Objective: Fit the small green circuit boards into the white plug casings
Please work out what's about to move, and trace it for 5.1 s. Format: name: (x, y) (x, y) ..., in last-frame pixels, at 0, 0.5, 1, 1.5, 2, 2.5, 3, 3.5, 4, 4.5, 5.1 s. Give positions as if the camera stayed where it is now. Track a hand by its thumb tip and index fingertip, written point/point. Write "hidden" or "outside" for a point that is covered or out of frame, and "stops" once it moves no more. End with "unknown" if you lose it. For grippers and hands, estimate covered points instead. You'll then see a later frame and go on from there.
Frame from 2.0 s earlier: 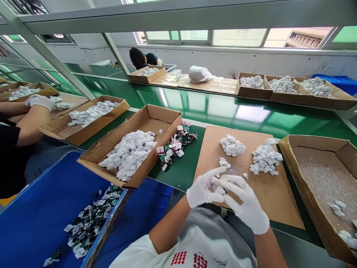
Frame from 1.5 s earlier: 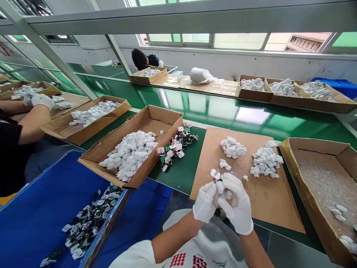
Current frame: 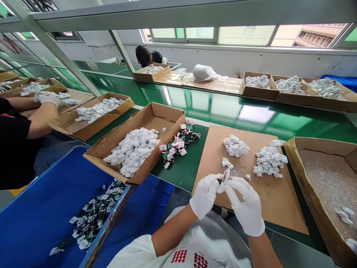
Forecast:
green circuit board with white plug casing: (224, 178) (219, 177) (218, 177) (216, 177) (215, 183) (216, 185) (216, 179) (217, 185) (221, 182) stops
left hand: (218, 179)/(227, 182) (216, 174)/(223, 189) (217, 179)/(225, 191) (214, 180)/(219, 193) (214, 184)/(221, 193) unknown
right hand: (228, 187)/(224, 185) (223, 185)/(220, 179) (220, 187)/(217, 182) (219, 192)/(216, 179) (218, 191)/(217, 187) (221, 192)/(217, 186) (224, 192)/(219, 184) (218, 190)/(218, 191) (222, 190)/(223, 182) (225, 192)/(224, 182) (223, 192)/(221, 186)

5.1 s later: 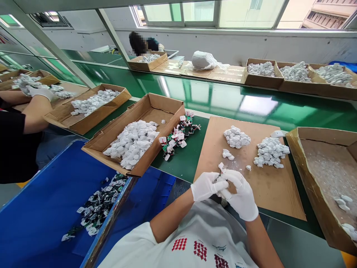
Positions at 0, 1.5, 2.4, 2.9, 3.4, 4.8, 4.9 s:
green circuit board with white plug casing: (221, 173) (227, 174) (226, 177) (220, 176) (219, 180) (218, 183) (217, 183)
left hand: (233, 185)/(225, 188) (225, 180)/(224, 189) (225, 181)/(230, 183) (220, 184)/(222, 194) (223, 186)/(227, 186) (226, 183)/(229, 172) (225, 182)/(227, 172)
right hand: (223, 183)/(221, 177) (225, 186)/(227, 176) (227, 180)/(225, 180) (221, 189)/(221, 181) (225, 191)/(226, 186) (230, 189)/(225, 179) (231, 189)/(223, 178)

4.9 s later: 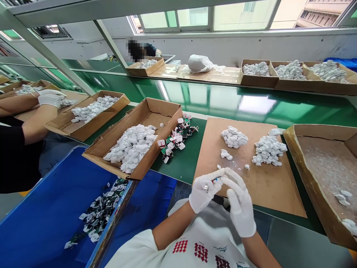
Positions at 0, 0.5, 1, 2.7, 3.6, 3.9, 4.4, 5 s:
green circuit board with white plug casing: (213, 183) (220, 174) (219, 174) hidden (176, 97) stops
left hand: (223, 182)/(225, 172) (221, 182)/(225, 189) (223, 180)/(225, 187) unknown
right hand: (228, 189)/(221, 178) (222, 184)/(218, 177) (221, 185)/(220, 175) unknown

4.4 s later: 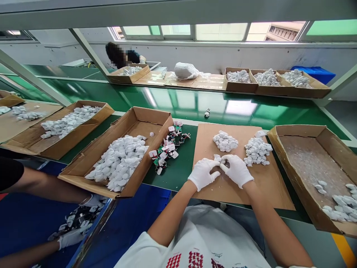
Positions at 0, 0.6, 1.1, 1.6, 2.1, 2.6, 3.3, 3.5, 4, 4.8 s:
green circuit board with white plug casing: hidden hidden hidden hidden (199, 163) (198, 165) (220, 181) stops
left hand: (218, 174)/(221, 165) (217, 171)/(219, 161) (214, 174)/(212, 161) (174, 152)/(175, 143) (194, 166)/(198, 161) (201, 169)/(198, 165) (218, 177)/(219, 173) (218, 176)/(221, 173) (217, 174)/(219, 172) (217, 179)/(217, 172)
right hand: (221, 164)/(221, 162) (224, 170)/(218, 172) (213, 176)/(211, 168) (212, 173)/(205, 171) (212, 175)/(208, 170) (214, 173)/(210, 170) (226, 180)/(225, 176) (226, 179)/(224, 176) (220, 178)/(220, 174) (223, 179)/(221, 174)

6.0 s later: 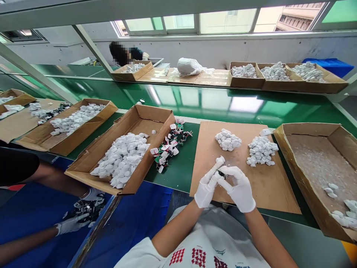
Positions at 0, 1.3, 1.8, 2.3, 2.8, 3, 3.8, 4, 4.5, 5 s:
left hand: (217, 174)/(220, 163) (217, 177)/(224, 178) (220, 184)/(223, 178) (219, 180)/(223, 173) (216, 176)/(222, 174) (218, 178)/(224, 178) (217, 176)/(225, 181) (219, 177)/(222, 184) (224, 182)/(225, 188) (224, 183)/(225, 188)
right hand: (220, 178)/(221, 172) (224, 182)/(224, 174) (221, 182)/(222, 177) (225, 181)/(219, 175) (220, 179)/(218, 174) (220, 181)/(217, 179) (220, 185)/(220, 181) (218, 187)/(217, 177) (218, 187)/(216, 181) (219, 186)/(217, 181)

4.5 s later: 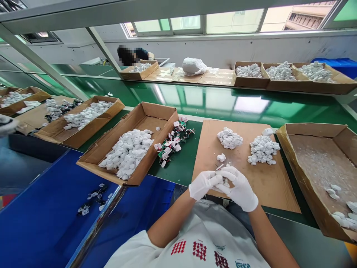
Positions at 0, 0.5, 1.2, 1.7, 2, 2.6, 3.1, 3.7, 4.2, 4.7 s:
green circuit board with white plug casing: (220, 173) (219, 171) (211, 175) (216, 171) (215, 171) (218, 176) (219, 174) (220, 170) (223, 174) (220, 163)
left hand: (223, 176)/(224, 183) (223, 177)/(224, 183) (221, 178)/(219, 166) (218, 177)/(222, 181) (218, 173)/(219, 181) (219, 176)/(224, 185) (216, 173)/(224, 186) (224, 176)/(230, 180) (225, 181)/(226, 181) (214, 164)/(221, 177)
right hand: (218, 182)/(216, 175) (218, 181)/(216, 176) (222, 179)/(217, 172) (218, 181)/(217, 174) (217, 182)/(214, 173) (219, 182)/(217, 174) (218, 181)/(216, 175) (220, 183)/(218, 174) (224, 174)/(220, 174) (217, 176)/(216, 167)

